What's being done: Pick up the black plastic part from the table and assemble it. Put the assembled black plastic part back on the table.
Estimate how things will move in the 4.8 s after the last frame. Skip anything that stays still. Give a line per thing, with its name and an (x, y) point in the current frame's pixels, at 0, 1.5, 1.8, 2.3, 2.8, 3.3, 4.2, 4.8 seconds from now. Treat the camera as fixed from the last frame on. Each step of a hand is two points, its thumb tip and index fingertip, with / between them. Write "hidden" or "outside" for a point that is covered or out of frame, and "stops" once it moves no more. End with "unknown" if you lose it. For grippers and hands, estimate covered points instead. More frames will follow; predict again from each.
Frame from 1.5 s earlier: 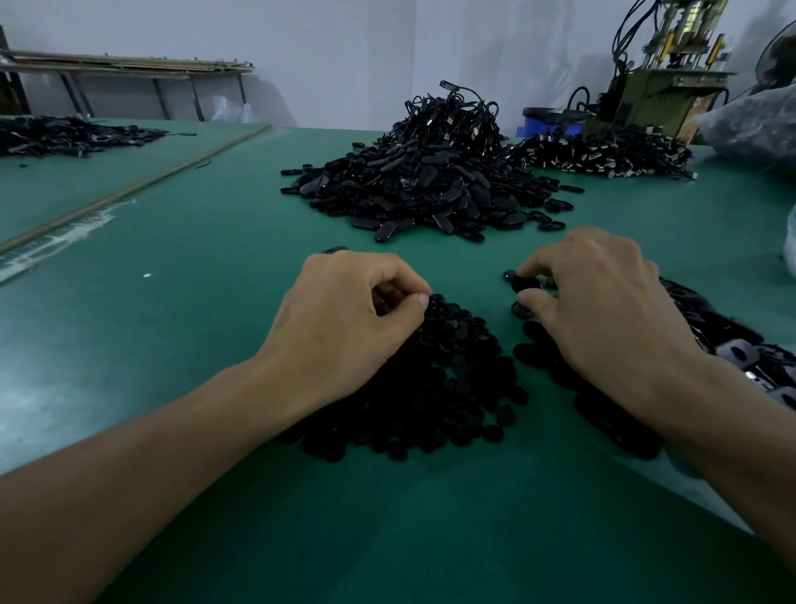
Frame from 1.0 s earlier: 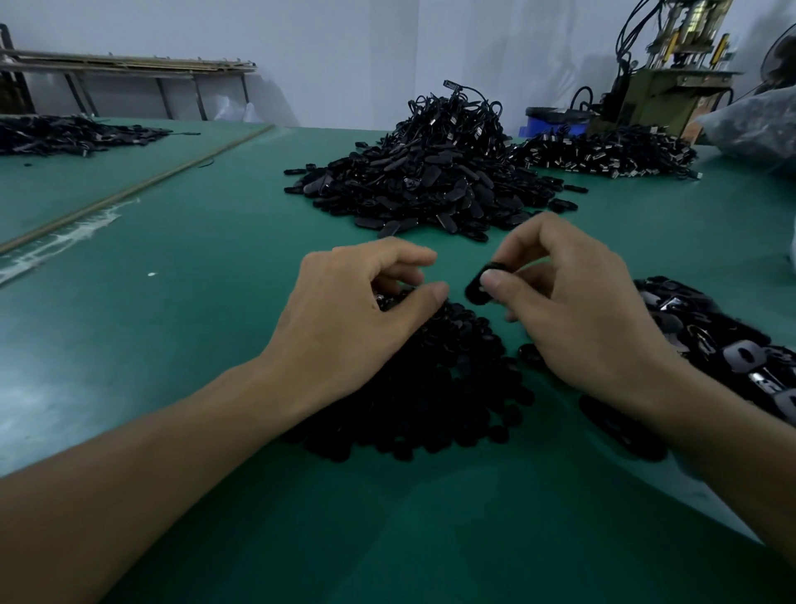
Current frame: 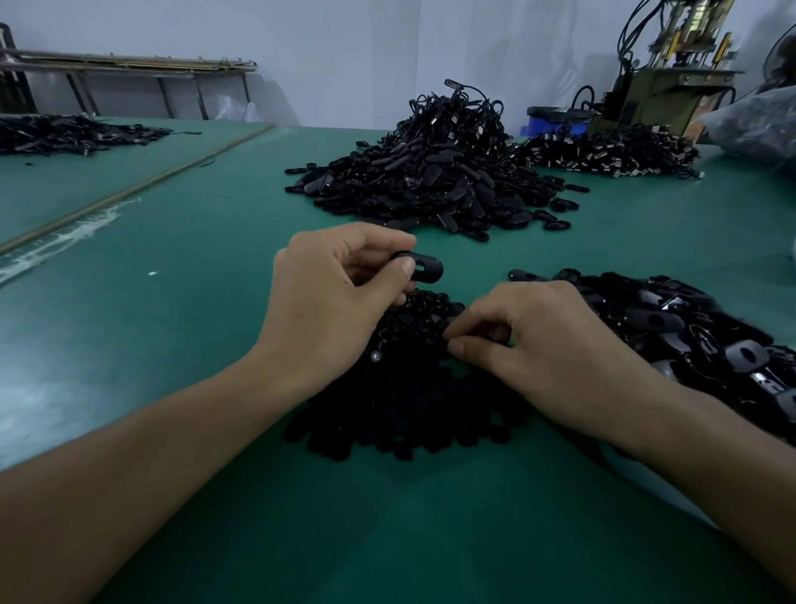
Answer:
black oval plastic part: (419, 266) (415, 270) (417, 273) (418, 274) (429, 283) (450, 296) (450, 291) (435, 294)
left hand: (404, 261)/(415, 241) (401, 269)/(409, 253) (403, 272)/(412, 255) (405, 273)/(413, 257) (416, 280)/(425, 265) (442, 291)/(449, 278) (458, 306)/(468, 272) (447, 299)/(461, 281)
right hand: (447, 341)/(437, 338) (465, 311)/(441, 313) (468, 297)/(458, 297) (463, 307)/(452, 301) (465, 286)/(466, 287) (471, 271)/(469, 273) (459, 291)/(468, 288) (464, 300)/(448, 296)

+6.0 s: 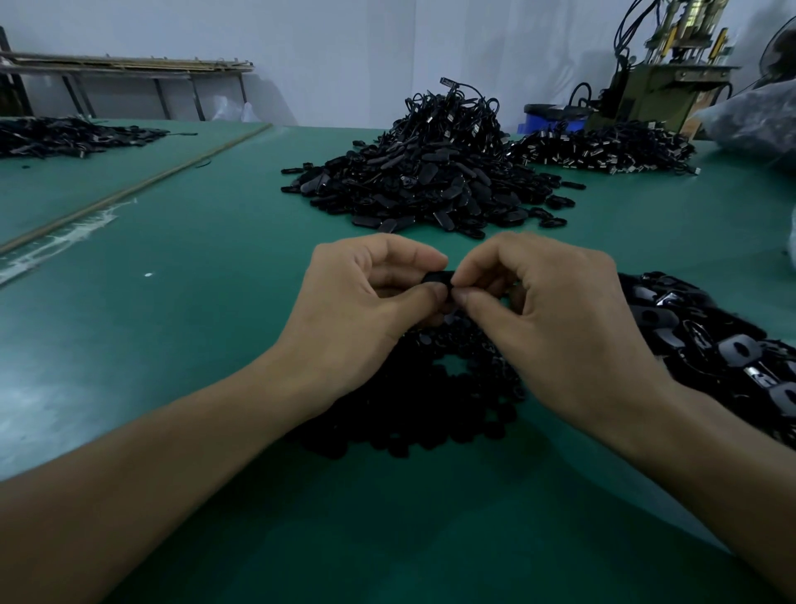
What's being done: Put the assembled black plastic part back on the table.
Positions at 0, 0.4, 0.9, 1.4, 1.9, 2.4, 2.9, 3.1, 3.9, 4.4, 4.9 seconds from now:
left hand: (442, 293)/(443, 271) (426, 285)/(427, 262) (434, 290)/(436, 264) (446, 294)/(445, 266) (440, 294)/(456, 270) (437, 292)/(446, 272) (435, 285)/(442, 258) (433, 285)/(434, 247) (446, 306)/(440, 269) (441, 311)/(435, 285) (446, 312)/(439, 286)
right hand: (458, 292)/(453, 291) (468, 274)/(449, 272) (462, 278)/(462, 272) (455, 280)/(451, 275) (454, 285)/(449, 279) (446, 295)/(434, 282) (440, 297)/(446, 272) (448, 296)/(441, 286) (455, 289)/(453, 286) (451, 295)/(448, 293) (454, 297)/(452, 297)

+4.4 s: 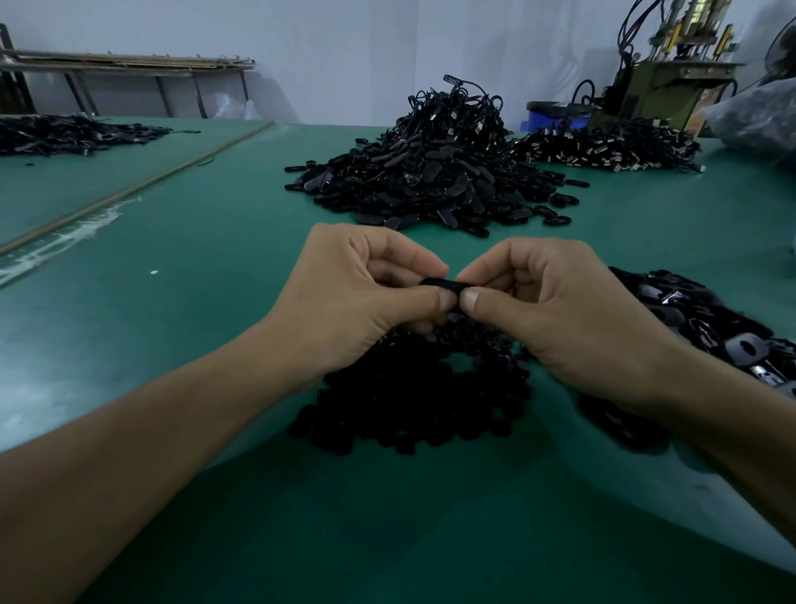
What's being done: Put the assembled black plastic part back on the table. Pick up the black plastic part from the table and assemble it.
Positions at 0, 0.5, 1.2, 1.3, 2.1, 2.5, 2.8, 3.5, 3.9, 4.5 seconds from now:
black oval plastic part: (446, 288) (448, 290) (343, 234) (333, 240) hidden hidden hidden hidden hidden hidden
black oval plastic part: hidden hidden (523, 290) (523, 293) (507, 270) (449, 281) (453, 274) (425, 265) (418, 266) (421, 271)
left hand: (447, 309)/(441, 283) (452, 310)/(444, 284) (335, 244)/(344, 214) (326, 246)/(332, 216) (384, 239)/(388, 233) (443, 289)/(452, 271) (432, 270)/(442, 267) (413, 262)/(419, 251) (404, 264)/(412, 248) (407, 270)/(415, 255)
right hand: (457, 292)/(453, 291) (459, 294)/(458, 295) (524, 286)/(514, 263) (528, 290)/(517, 282) (517, 257)/(501, 258) (454, 294)/(455, 267) (470, 277)/(460, 270) (448, 339)/(446, 329) (456, 314)/(451, 320) (473, 293)/(454, 294)

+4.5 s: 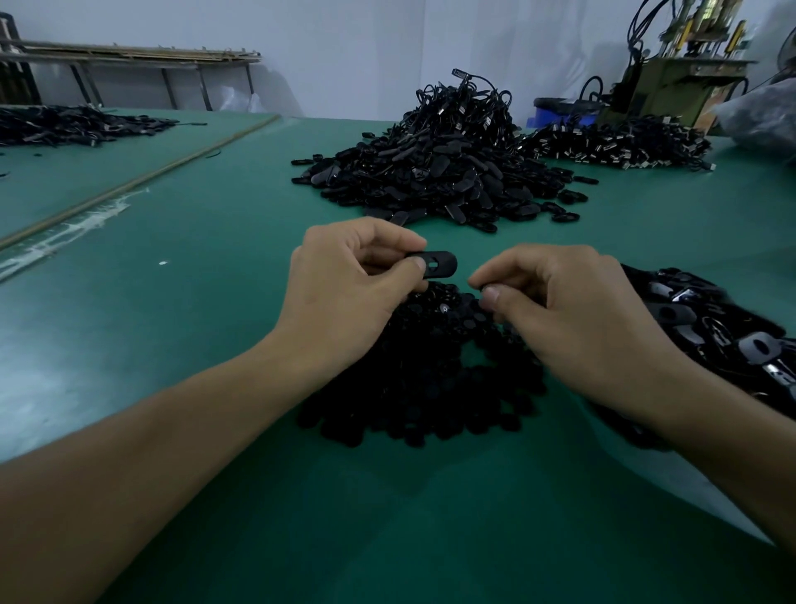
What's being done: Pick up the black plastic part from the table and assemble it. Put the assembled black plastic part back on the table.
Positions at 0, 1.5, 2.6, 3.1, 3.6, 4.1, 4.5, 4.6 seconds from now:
black oval plastic part: (432, 264) (443, 265) (461, 278) (406, 249) (349, 247) hidden hidden hidden
black oval plastic part: hidden hidden hidden hidden (540, 297) (526, 286) (473, 281) (463, 285)
left hand: (417, 263)/(426, 248) (456, 274)/(464, 254) (461, 296)/(459, 269) (400, 256)/(402, 236) (347, 247)/(343, 230) (373, 238)/(380, 235) (451, 257)/(459, 294) (453, 259)/(464, 279)
right hand: (483, 287)/(464, 288) (464, 277)/(454, 259) (472, 286)/(475, 281) (507, 269)/(494, 248) (522, 290)/(522, 291) (512, 291)/(527, 282) (457, 288)/(481, 278) (457, 292)/(469, 277)

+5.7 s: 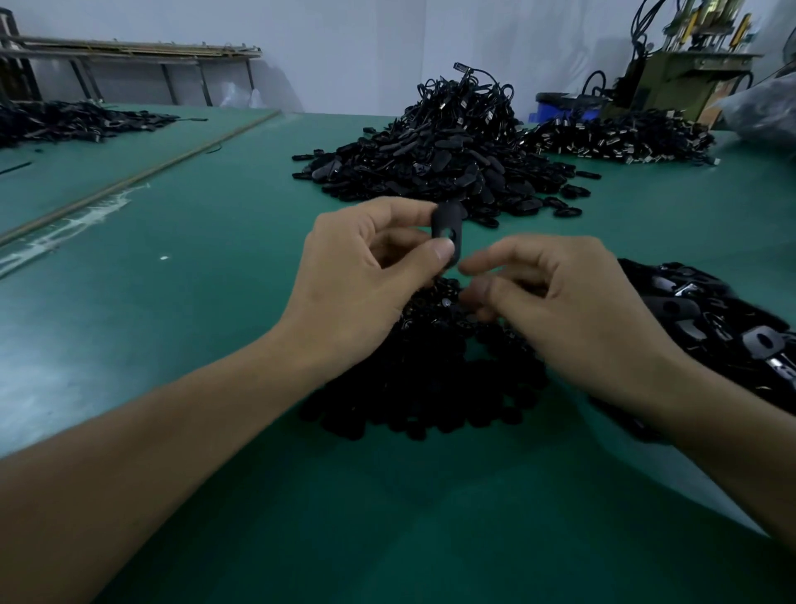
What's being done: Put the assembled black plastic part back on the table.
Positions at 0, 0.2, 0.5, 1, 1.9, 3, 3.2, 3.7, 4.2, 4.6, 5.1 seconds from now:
black oval plastic part: (446, 233) (422, 213) (437, 233) (441, 250) (446, 249) (460, 251) (449, 252) (457, 264) (461, 264) (448, 264) (345, 233)
small round black plastic button: hidden hidden hidden (467, 286) (482, 263) hidden hidden hidden hidden hidden hidden
left hand: (447, 245)/(452, 216) (412, 224)/(435, 189) (424, 241)/(438, 217) (428, 253)/(442, 231) (432, 254)/(443, 233) (469, 269)/(471, 239) (467, 264)/(465, 243) (455, 274)/(464, 256) (465, 282)/(468, 259) (436, 272)/(443, 255) (338, 225)/(338, 211)
right hand: (471, 279)/(458, 273) (451, 329)/(448, 312) (469, 306)/(453, 309) (466, 285)/(465, 279) (481, 264)/(480, 259) (471, 258)/(473, 250) (469, 263)/(459, 246) (473, 274)/(471, 261) (474, 268)/(480, 266) (483, 256)/(467, 249) (543, 279)/(534, 296)

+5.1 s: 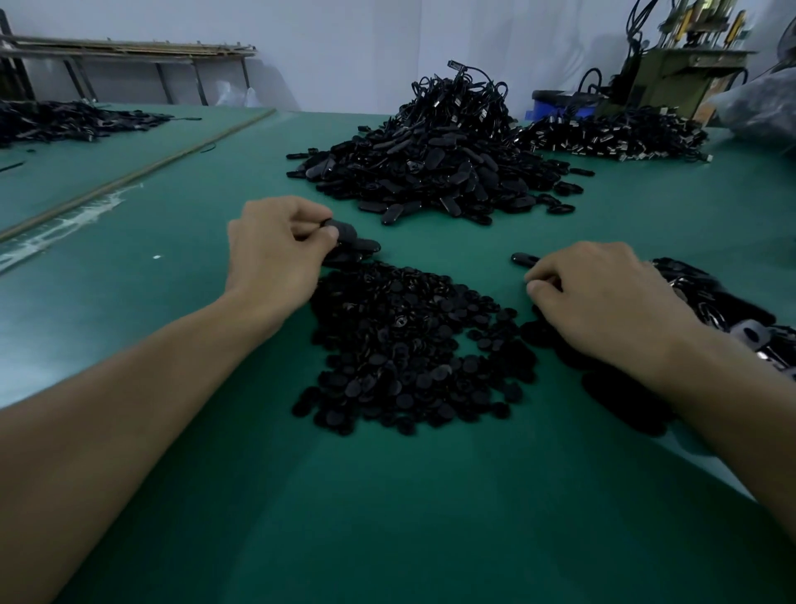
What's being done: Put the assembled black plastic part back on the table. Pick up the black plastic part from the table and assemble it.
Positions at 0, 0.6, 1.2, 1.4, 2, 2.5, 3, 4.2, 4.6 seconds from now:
black oval plastic part: hidden hidden hidden (531, 285) (457, 254) (450, 251) (440, 238) (429, 253) (442, 260)
left hand: (331, 223)/(330, 209) (368, 233)/(378, 233) (419, 259)/(422, 262) (422, 252)/(427, 252) (444, 247)/(453, 235) (435, 247)/(445, 229) (449, 259)/(452, 242) (415, 253)/(426, 232) (428, 252)/(428, 217)
right hand: (534, 276)/(526, 292) (513, 290)/(542, 261) (519, 283)/(530, 296) (501, 256)/(506, 265) (470, 245)/(466, 232) (467, 260)/(466, 248) (458, 260)/(452, 258) (470, 303)/(482, 319) (466, 266)/(456, 266)

